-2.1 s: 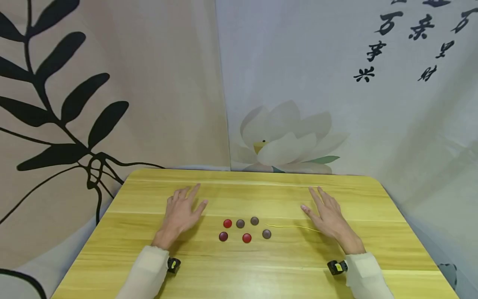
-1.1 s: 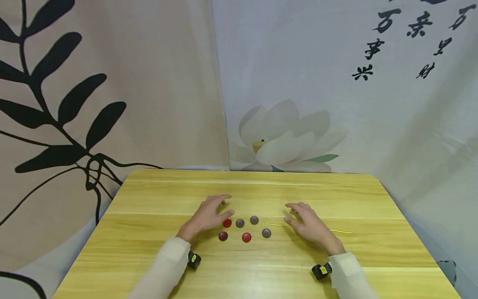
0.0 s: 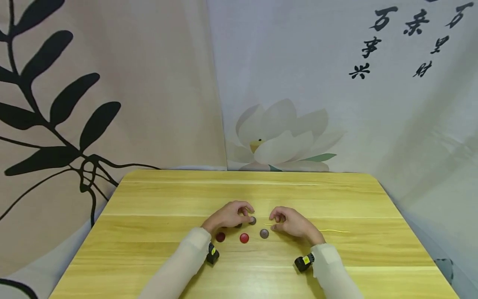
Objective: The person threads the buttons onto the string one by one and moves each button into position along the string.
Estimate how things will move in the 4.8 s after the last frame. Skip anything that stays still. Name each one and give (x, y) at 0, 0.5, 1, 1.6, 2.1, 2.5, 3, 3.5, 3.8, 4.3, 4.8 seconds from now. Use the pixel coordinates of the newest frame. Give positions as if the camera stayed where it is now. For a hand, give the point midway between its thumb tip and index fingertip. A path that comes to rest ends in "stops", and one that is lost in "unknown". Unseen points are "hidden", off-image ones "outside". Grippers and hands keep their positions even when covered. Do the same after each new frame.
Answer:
gray round button: (252, 221) (252, 221) (253, 220) (252, 219) (251, 219) (251, 219) (250, 215) (250, 212) (250, 210) (253, 206) (253, 205)
left hand: (250, 216) (248, 218) (247, 220) (247, 219) (246, 218) (245, 217) (244, 213) (243, 210) (243, 208) (246, 205) (245, 205)
right hand: (266, 224) (267, 225) (268, 225) (268, 225) (270, 223) (271, 220) (270, 218) (271, 214) (270, 213) (269, 211) (267, 209)

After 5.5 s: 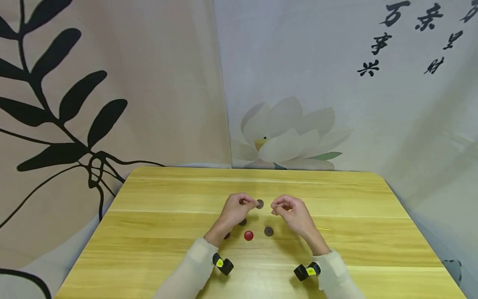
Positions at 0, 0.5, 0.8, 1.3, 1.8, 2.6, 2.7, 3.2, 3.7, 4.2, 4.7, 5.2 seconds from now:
thin yellow string: (319, 228) (318, 228) (318, 228) (317, 228) (316, 229) (312, 228) (312, 228) (311, 228) (273, 213) stops
right hand: (268, 206) (268, 206) (268, 205) (267, 206) (267, 207) (264, 208) (264, 208) (263, 209) (259, 208) stops

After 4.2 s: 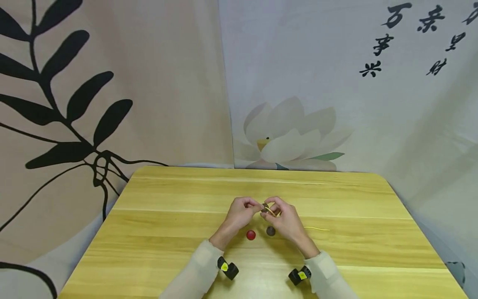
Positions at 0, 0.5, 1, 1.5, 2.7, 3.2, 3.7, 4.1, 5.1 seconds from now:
gray round button: (264, 208) (264, 208) (266, 206) (265, 206) (269, 208) (271, 208) (275, 210) (278, 212) (286, 214)
thin yellow string: (275, 215) (275, 214) (276, 212) (276, 211) (278, 212) (278, 211) (268, 207) (271, 208) (278, 210)
left hand: (258, 207) (257, 207) (255, 202) (257, 204) (254, 203) (253, 202) (251, 201) (250, 200) (246, 199)
right hand: (258, 210) (258, 209) (259, 208) (259, 208) (264, 210) (265, 209) (269, 210) (272, 213) (280, 215)

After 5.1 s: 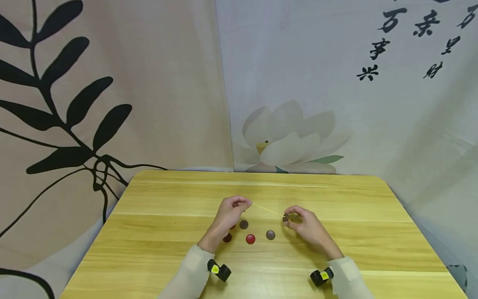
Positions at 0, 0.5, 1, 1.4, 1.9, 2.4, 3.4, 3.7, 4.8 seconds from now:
thin yellow string: (278, 213) (279, 216) (280, 218) (280, 218) (277, 220) (274, 220) stops
left hand: (246, 203) (246, 203) (247, 204) (248, 204) (249, 205) (253, 206) (258, 209) (262, 214) (267, 233)
right hand: (280, 218) (282, 221) (283, 223) (282, 223) (282, 221) (270, 211) (263, 210) (269, 207) (276, 207)

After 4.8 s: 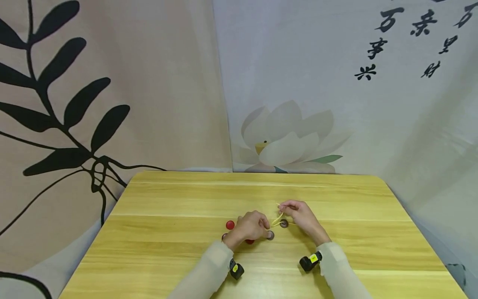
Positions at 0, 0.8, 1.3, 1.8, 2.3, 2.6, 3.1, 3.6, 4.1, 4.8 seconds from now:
gray round button: (270, 235) (270, 235) (271, 236) (270, 235) (269, 228) (267, 224) (265, 215) (263, 212) (261, 211) (260, 208)
left hand: (266, 233) (266, 234) (267, 236) (264, 237) (262, 227) (259, 224) (257, 216) (256, 214) (255, 211) (253, 209)
right hand: (275, 207) (276, 207) (275, 207) (273, 208) (272, 206) (272, 204) (272, 202) (270, 206) (268, 209) (264, 211)

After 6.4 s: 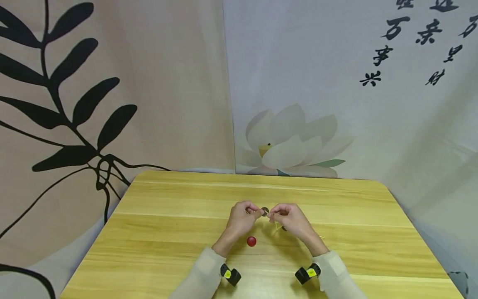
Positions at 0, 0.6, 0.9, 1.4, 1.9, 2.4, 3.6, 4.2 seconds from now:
thin yellow string: (278, 227) (277, 228) (276, 228) (275, 216) stops

